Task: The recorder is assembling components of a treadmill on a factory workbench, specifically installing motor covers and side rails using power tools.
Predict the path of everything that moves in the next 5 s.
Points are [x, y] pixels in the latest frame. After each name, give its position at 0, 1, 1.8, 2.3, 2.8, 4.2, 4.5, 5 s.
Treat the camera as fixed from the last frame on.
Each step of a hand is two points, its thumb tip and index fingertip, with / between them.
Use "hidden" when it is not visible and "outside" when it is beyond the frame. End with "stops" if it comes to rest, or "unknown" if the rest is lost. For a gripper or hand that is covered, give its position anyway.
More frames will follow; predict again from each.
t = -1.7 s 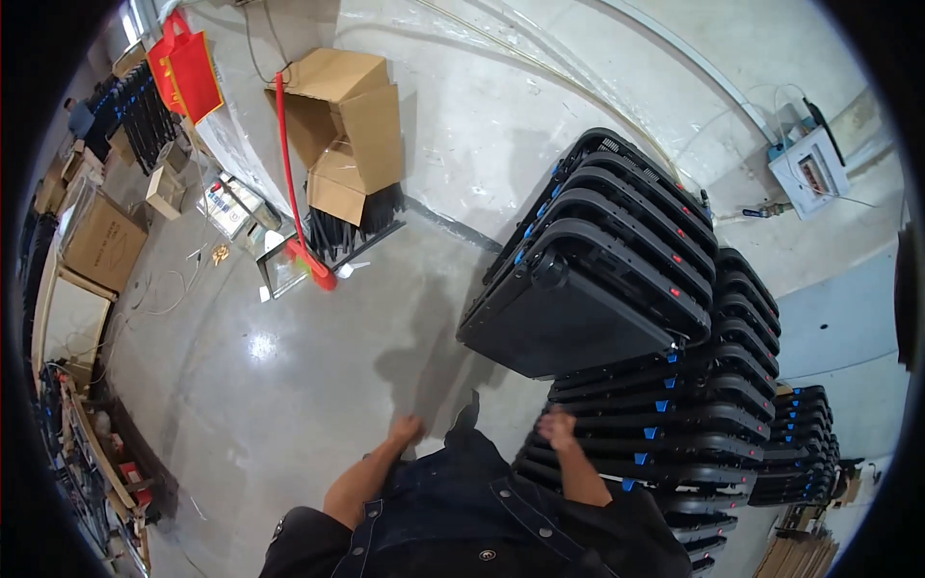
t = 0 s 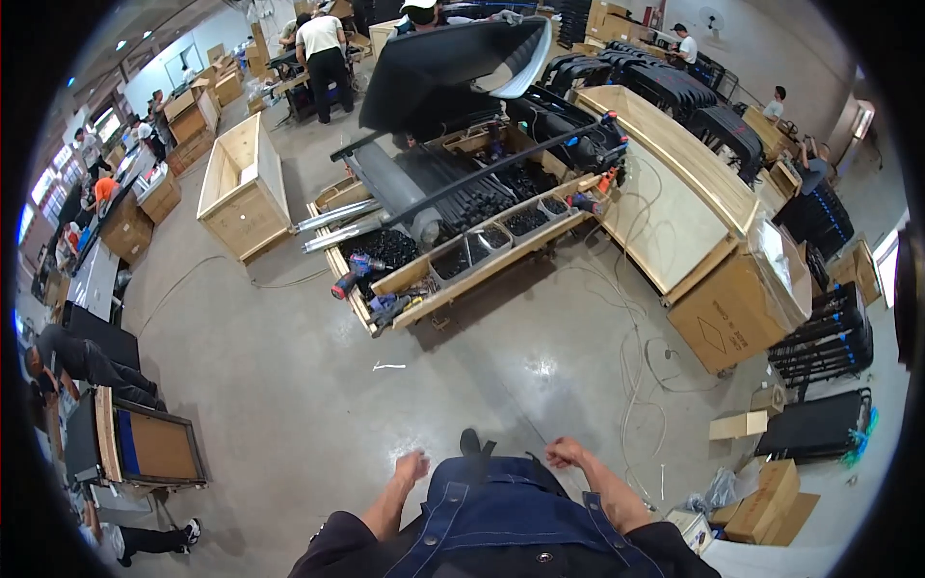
treadmill deck with dark belt: [451, 75] [451, 75] [451, 75] [490, 105] [490, 113] [466, 151] [465, 157] [458, 166]
long black metal bar: hidden hidden [574, 209] [499, 128] [476, 144] hidden hidden hidden
left hand: [421, 452]/[425, 455] [493, 411]/[496, 413] [494, 172]/[489, 181] [444, 92]/[445, 100] [457, 103]/[456, 108] [438, 193]/[440, 203] [444, 196]/[448, 206] [438, 202]/[445, 213]
right hand: [545, 448]/[546, 453] [480, 202]/[473, 207] [623, 208]/[627, 227] [515, 141]/[509, 141] [486, 153]/[483, 154] [580, 124]/[583, 133] [580, 129]/[588, 140] [583, 132]/[587, 142]

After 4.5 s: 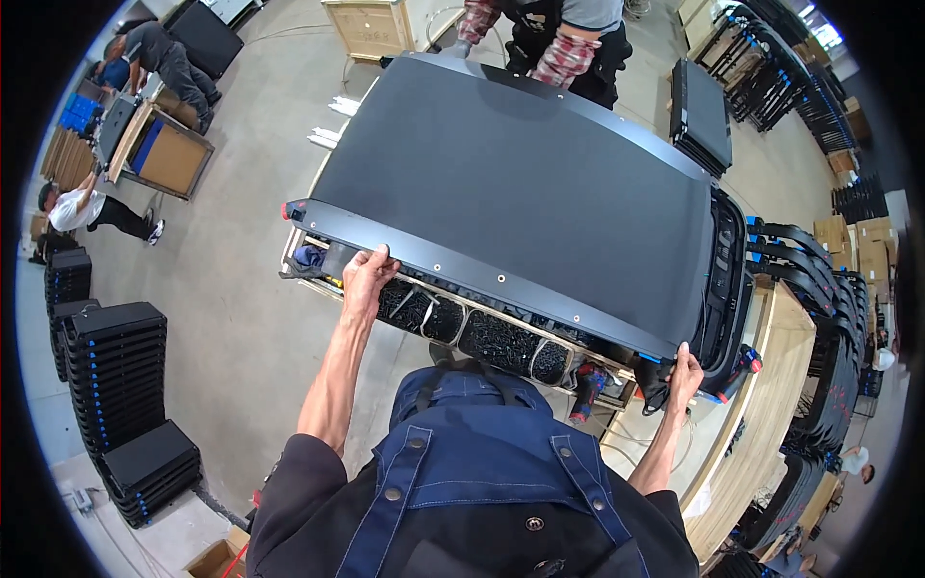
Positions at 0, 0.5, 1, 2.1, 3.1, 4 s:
treadmill deck with dark belt: [517, 199] [512, 195] [550, 221] [508, 188] stops
black pneumatic screwdriver: hidden [614, 260] hidden hidden hidden [585, 341]
left hand: [381, 245]/[383, 256] [369, 245]/[390, 251] [355, 235]/[370, 235] [434, 398]/[426, 402] [396, 307]/[394, 306] [494, 356]/[505, 346]
right hand: [686, 344]/[676, 360] [687, 348]/[674, 359] [678, 354]/[672, 358] [654, 402]/[659, 406] [730, 478]/[730, 466] [612, 320]/[615, 292]

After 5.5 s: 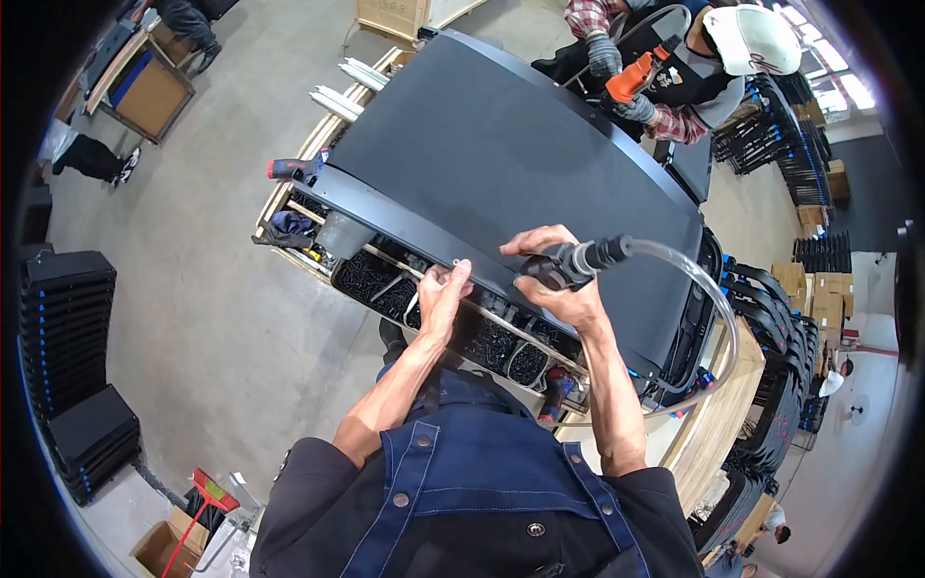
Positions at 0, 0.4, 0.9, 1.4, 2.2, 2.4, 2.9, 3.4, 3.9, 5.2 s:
black pneumatic screwdriver: [567, 264] [574, 265] [587, 284] [584, 289] [584, 289] [584, 289] [584, 289] [584, 289] [586, 278] [569, 275]
small silver wrench: [386, 288] [386, 288] [386, 288] [415, 285] [422, 393] [455, 400] [462, 399] [468, 398] [481, 334] [483, 329]
left hand: [466, 263]/[462, 270] [470, 266]/[465, 269] [461, 279]/[453, 273] [403, 288]/[405, 273] [428, 338]/[433, 339] [463, 344]/[461, 339] [516, 364]/[520, 352] [504, 343]/[498, 343] [518, 290]/[516, 294] [512, 287]/[514, 284]
right hand: [520, 285]/[528, 251] [529, 283]/[540, 248] [530, 282]/[563, 238] [438, 327]/[443, 318] [449, 330]/[443, 327] [484, 342]/[474, 336] [539, 355]/[527, 353] [530, 348]/[526, 345] [538, 285]/[569, 252] [529, 286]/[560, 253]

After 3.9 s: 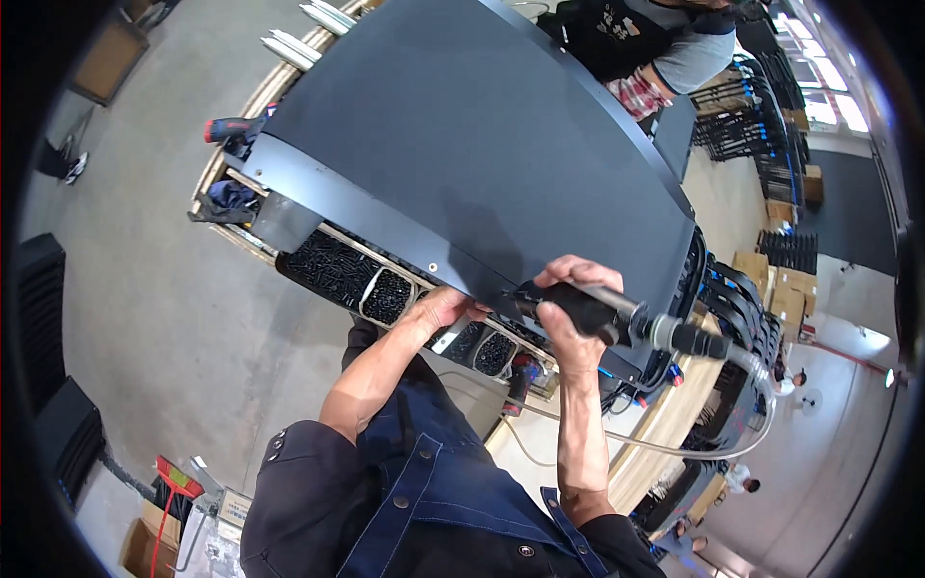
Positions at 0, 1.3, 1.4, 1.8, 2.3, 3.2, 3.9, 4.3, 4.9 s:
black pneumatic screwdriver: [600, 314] [583, 311] [583, 306] [582, 308] [581, 304] [604, 336] [633, 412] [620, 483] [591, 404]
small silver wrench: [449, 335] [449, 328] [446, 322] [451, 331] [492, 325] hidden hidden hidden hidden
left hand: [493, 283]/[490, 287] [486, 280]/[488, 275] [489, 279]/[490, 274] [489, 275]/[489, 273] [484, 271]/[494, 270] [359, 244]/[390, 228] [332, 215]/[361, 205] [284, 181]/[317, 180] [427, 358]/[417, 363]
right hand: [536, 309]/[578, 273] [527, 314]/[567, 274] [533, 310]/[570, 271] [531, 316]/[566, 281] [537, 314]/[577, 247] [562, 330]/[596, 293] [586, 396]/[629, 369] [615, 470]/[613, 478] [579, 395]/[585, 397]

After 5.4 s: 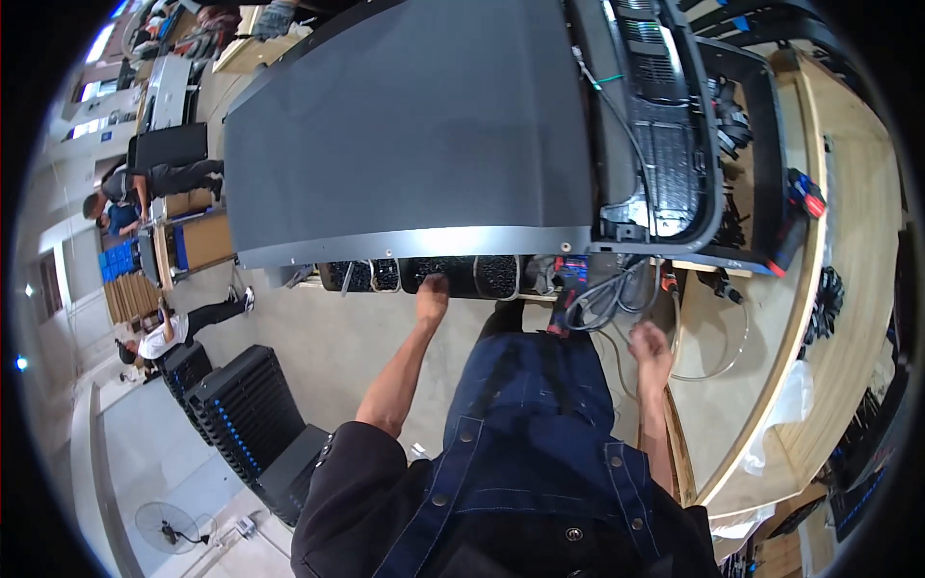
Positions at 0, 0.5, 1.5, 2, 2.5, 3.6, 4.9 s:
orange pneumatic screwdriver: [669, 282] [706, 306] [696, 453] [531, 420] [549, 375] [643, 398] [636, 255]
left hand: [442, 284]/[440, 277] [477, 261]/[467, 244] [428, 262]/[444, 265] [408, 286]/[419, 300] [442, 319]/[471, 320] [551, 268]/[570, 279] [520, 311]/[543, 319]
right hand: [632, 336]/[634, 327] [693, 298]/[696, 290] [719, 487]/[717, 452] [494, 425]/[536, 394] [507, 378]/[543, 342] [603, 391]/[666, 369] [547, 250]/[567, 216]

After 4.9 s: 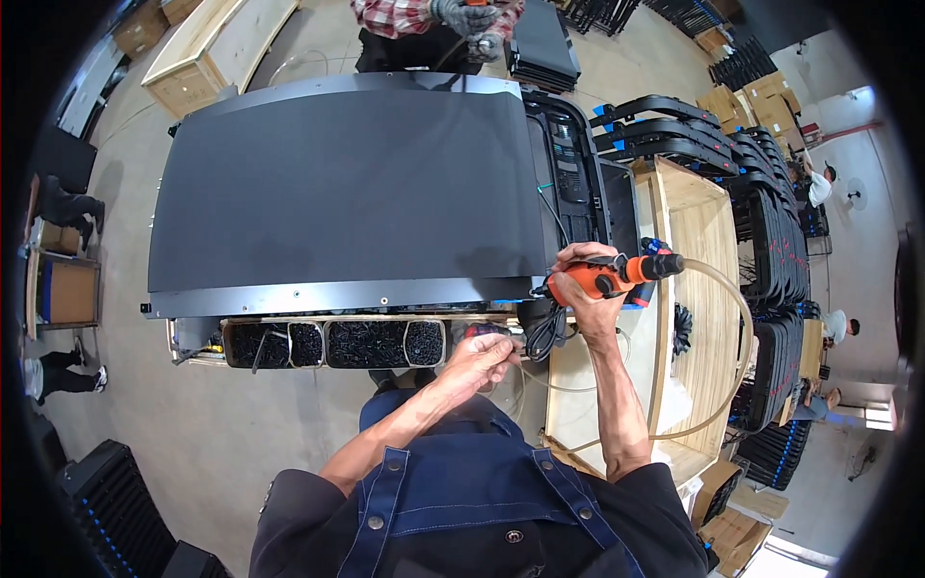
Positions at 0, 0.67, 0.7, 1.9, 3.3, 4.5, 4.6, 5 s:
orange pneumatic screwdriver: [600, 277] [627, 318] [628, 321] [403, 294] [328, 318] [200, 314] [209, 317] [216, 312]
left hand: [508, 341]/[519, 349] [469, 336]/[480, 338] [469, 335]/[481, 337] [388, 327]/[403, 336] [271, 328]/[287, 330] [224, 347]/[242, 339] [218, 350]/[231, 342] [208, 359]/[218, 350]
right hand: [556, 279]/[578, 254] [614, 310]/[639, 279] [615, 314]/[637, 281] [366, 296]/[376, 266] [308, 303]/[336, 268] [191, 314]/[198, 267] [200, 317]/[210, 267] [204, 307]/[217, 266]

